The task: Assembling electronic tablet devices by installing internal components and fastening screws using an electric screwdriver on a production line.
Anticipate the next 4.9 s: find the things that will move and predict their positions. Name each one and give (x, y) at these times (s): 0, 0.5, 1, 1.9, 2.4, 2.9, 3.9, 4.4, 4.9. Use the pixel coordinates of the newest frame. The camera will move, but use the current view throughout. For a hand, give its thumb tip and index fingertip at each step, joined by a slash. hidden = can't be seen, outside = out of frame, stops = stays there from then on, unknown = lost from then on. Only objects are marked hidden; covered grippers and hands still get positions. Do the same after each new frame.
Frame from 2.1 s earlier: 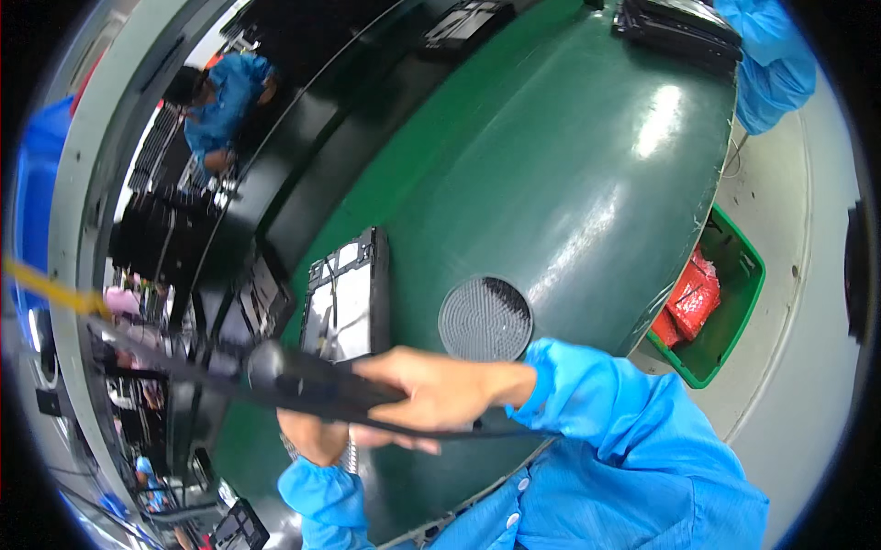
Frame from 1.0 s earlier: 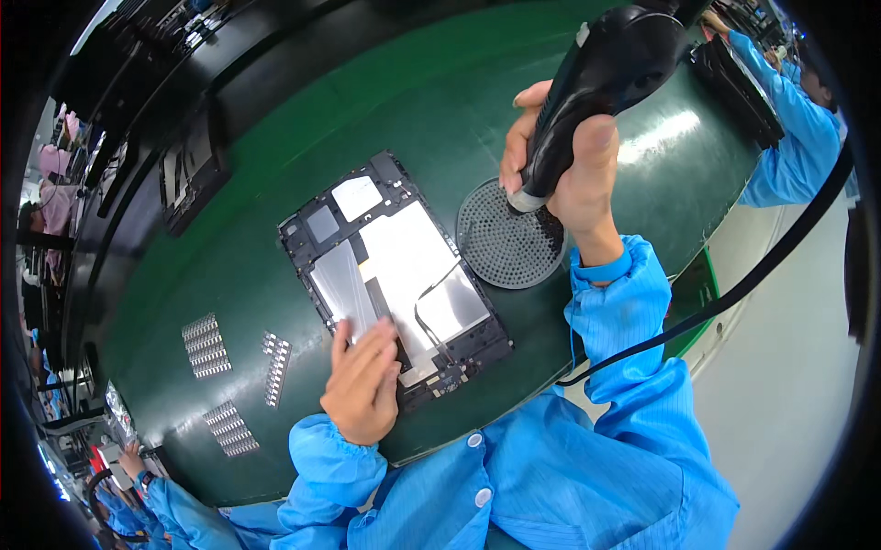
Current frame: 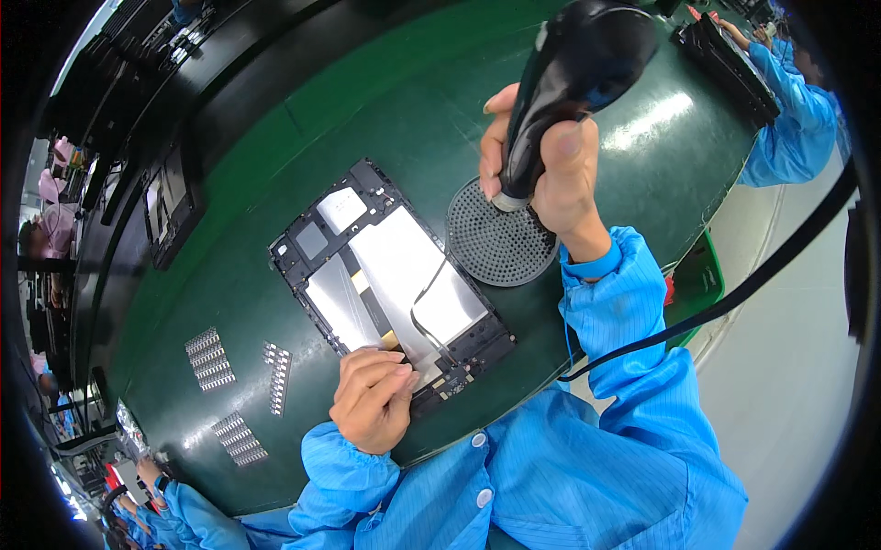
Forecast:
black electric screwdriver: (567, 94) (364, 252) (239, 213) (207, 264) (208, 287) (204, 277) (582, 74) (589, 85) (260, 177)
narrow strip of metal clips: (278, 378) (278, 378) (278, 378) (278, 378) (278, 378) (275, 368) (286, 359) stops
left hand: (413, 371)/(407, 371) (302, 360)/(292, 352) (301, 333)/(301, 326) (326, 297)/(325, 298) (323, 298)/(328, 300) (298, 368)/(271, 359) (289, 358)/(278, 348) (289, 352)/(278, 354) (303, 346)/(292, 338)
right hand: (559, 128)/(493, 105) (651, 345)/(256, 201) (230, 254)/(232, 238) (206, 327)/(213, 265) (216, 356)/(221, 284) (218, 370)/(197, 243) (468, 133)/(490, 98) (470, 139)/(494, 100) (242, 286)/(224, 212)

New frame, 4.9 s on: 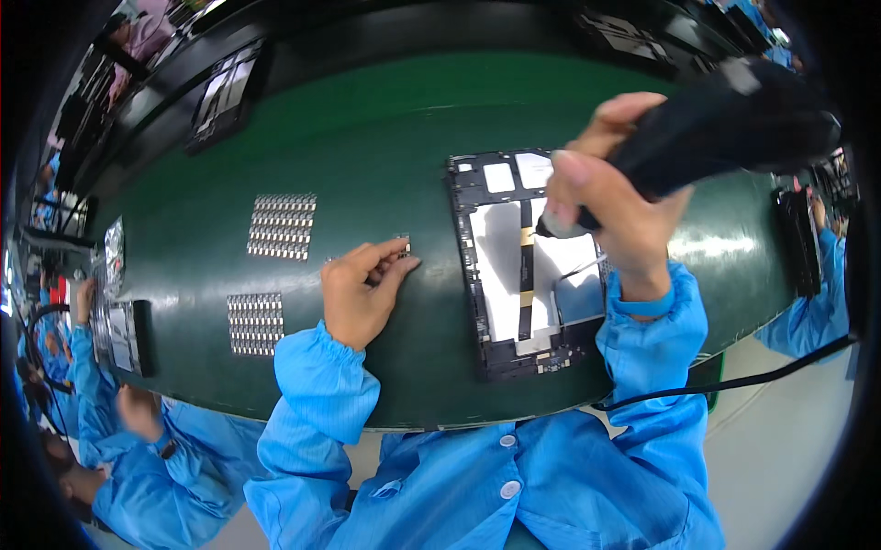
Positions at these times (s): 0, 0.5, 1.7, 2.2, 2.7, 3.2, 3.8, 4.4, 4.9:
black electric screwdriver: (695, 137) (536, 81) (725, 136) (745, 215) (695, 205) (687, 194) (690, 182) (724, 183) (760, 226)
open black tablet chassis: (527, 261) (527, 261) (518, 257) (456, 47) (344, 57) stops
open black tablet chassis: hidden hidden (580, 26) (580, 26) (582, 28) (573, 17) (557, 26) (525, 178) (505, 290)
narrow strip of metal clips: (383, 261) (469, 351) stops
left hand: (410, 263)/(402, 250) (375, 239)/(377, 228) (523, 395)/(527, 354) (417, 114)/(412, 88) (521, 73)/(527, 45) (511, 32)/(518, 19) (498, 42)/(503, 18) (411, 263)/(435, 227) (468, 400)/(476, 391)
right hand: (560, 164)/(591, 108) (427, 150)/(444, 118) (625, 125)/(660, 83) (703, 201)/(722, 189) (683, 211)/(702, 192) (684, 210)/(705, 186) (687, 204)/(708, 185) (693, 189)/(707, 185) (696, 216)/(713, 207)

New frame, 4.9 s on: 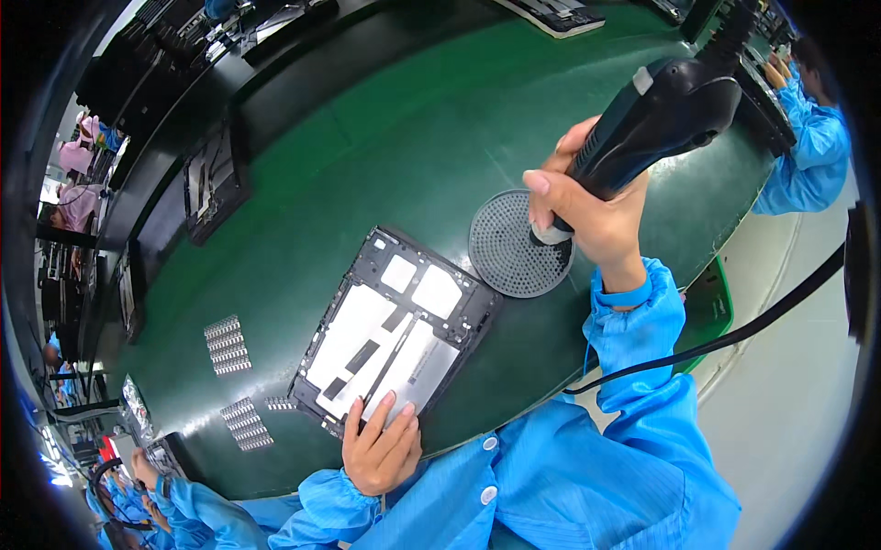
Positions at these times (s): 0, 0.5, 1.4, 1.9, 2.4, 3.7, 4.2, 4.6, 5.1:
black electric screwdriver: (640, 135) (621, 130) (601, 133) (597, 139) (599, 133) (616, 125) (467, 126) (458, 140) (313, 196)
open black tablet chassis: (394, 334) (356, 296) (368, 291) (384, 291) (364, 297) (423, 301) stops
narrow strip of metal clips: (282, 404) (282, 404) (282, 404) (341, 420) (315, 405) (315, 405) (314, 398) (285, 398) (240, 421)
left hand: (412, 436)/(412, 428) (438, 372)/(432, 343) (330, 388)/(305, 371) (341, 434)/(323, 417) (320, 359)/(293, 333) (314, 371)/(327, 360) (336, 402)/(335, 390) (303, 383)/(295, 370) (361, 307)/(361, 303)
right hand: (530, 178)/(555, 149) (514, 170)/(538, 145) (499, 180)/(520, 154) (528, 162)/(543, 128) (518, 168)/(537, 136) (503, 173)/(523, 135) (374, 220)/(376, 172) (374, 226)/(379, 183) (281, 292)/(259, 240)

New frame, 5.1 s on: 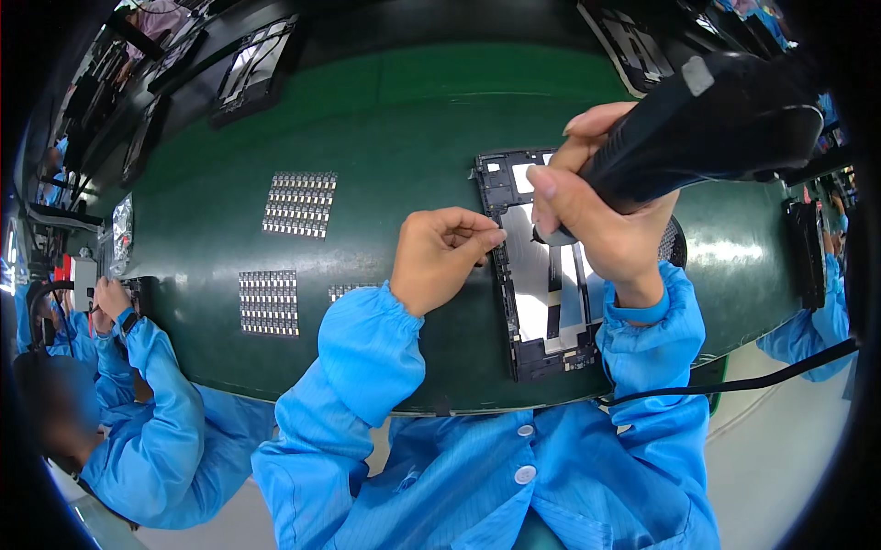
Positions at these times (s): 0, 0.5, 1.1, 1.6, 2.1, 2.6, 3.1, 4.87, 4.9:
black electric screwdriver: (681, 140) (634, 133) (611, 127) (602, 164) (762, 188) (751, 224) (739, 216) (583, 103) (582, 105)
narrow strip of metal clips: (352, 291) (352, 291) hidden hidden (389, 276) (381, 271) (369, 260) (342, 249) (342, 249)
left hand: (499, 236)/(494, 232) (500, 237)/(492, 235) (494, 235)/(487, 235) (445, 223)/(446, 218) (403, 291)/(394, 263) (399, 267)/(395, 259) (392, 249)/(392, 235) (383, 244)/(389, 237) (382, 244)/(389, 237)
right hand: (536, 174)/(569, 117) (494, 185)/(520, 131) (483, 183)/(506, 135) (461, 220)/(483, 170) (649, 197)/(684, 106) (683, 212)/(705, 196) (668, 211)/(687, 199) (469, 161)/(492, 113) (470, 161)/(494, 113)

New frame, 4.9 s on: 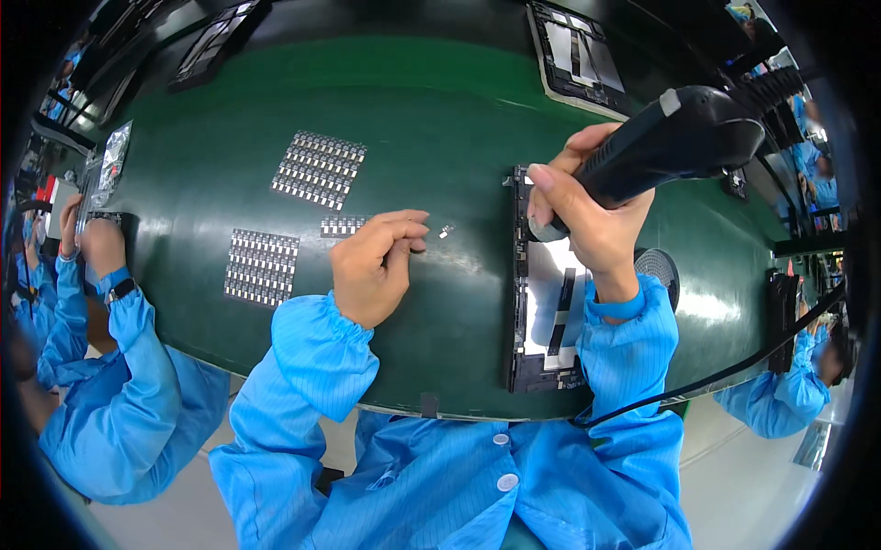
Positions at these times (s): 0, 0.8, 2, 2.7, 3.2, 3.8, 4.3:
black electric screwdriver: (650, 151) (662, 173) (740, 338) (704, 303) (689, 270) (761, 292) (762, 290)
open black tablet chassis: (562, 278) (562, 278) (475, 246) (361, 26) (284, 26) stops
open tablet chassis with pale rim: (575, 58) (575, 58) (575, 58) (575, 58) (600, 46) (740, 229) (611, 271)
left hand: (405, 232)/(417, 226) (408, 244)/(427, 236) (437, 334)/(476, 274) (401, 66)/(406, 37) (460, 47)/(482, 23) (544, 190)/(602, 157) (541, 375)/(564, 337)
right hand: (534, 172)/(569, 134) (538, 190)/(570, 155) (676, 385)/(713, 283) (696, 344)/(668, 266) (696, 315)/(668, 271) (761, 312)/(731, 278) (769, 311)/(739, 251)

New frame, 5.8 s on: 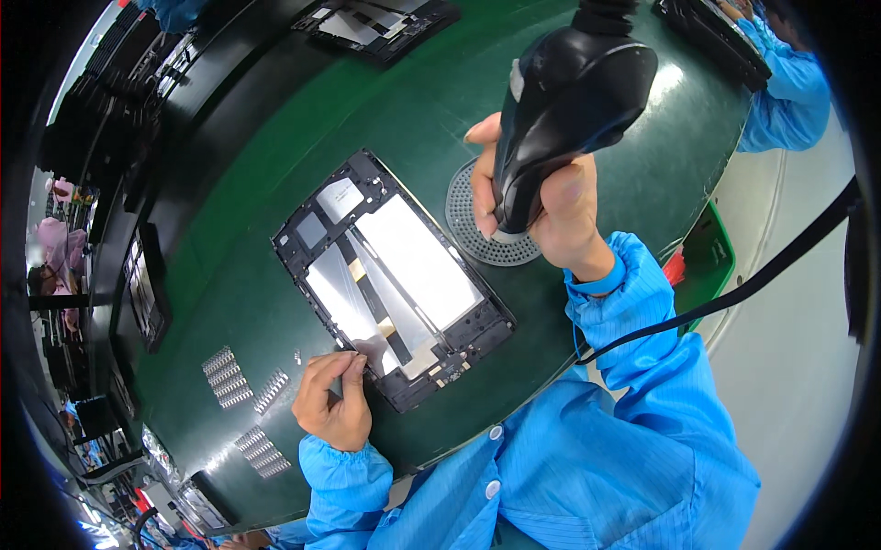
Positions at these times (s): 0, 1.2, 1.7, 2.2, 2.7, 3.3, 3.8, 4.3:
black electric screwdriver: (562, 121) (242, 223) (233, 238) (207, 223) (210, 220) (225, 218) (601, 101) (561, 116)
small metal clip: (297, 359) (335, 281) (336, 271) (332, 275) (333, 276) hidden hidden hidden
left hand: (357, 361)/(348, 359) (326, 291)/(325, 288) (328, 282)/(326, 280) (327, 283)/(324, 289) (327, 283)/(325, 288) (313, 326)/(297, 314) (319, 335)/(308, 329) (310, 310)/(304, 301)
right hand: (558, 176)/(479, 137) (240, 273)/(228, 225) (233, 310)/(219, 244) (213, 311)/(201, 264) (218, 308)/(209, 266) (229, 308)/(208, 271) (492, 160)/(513, 100) (446, 192)/(457, 134)

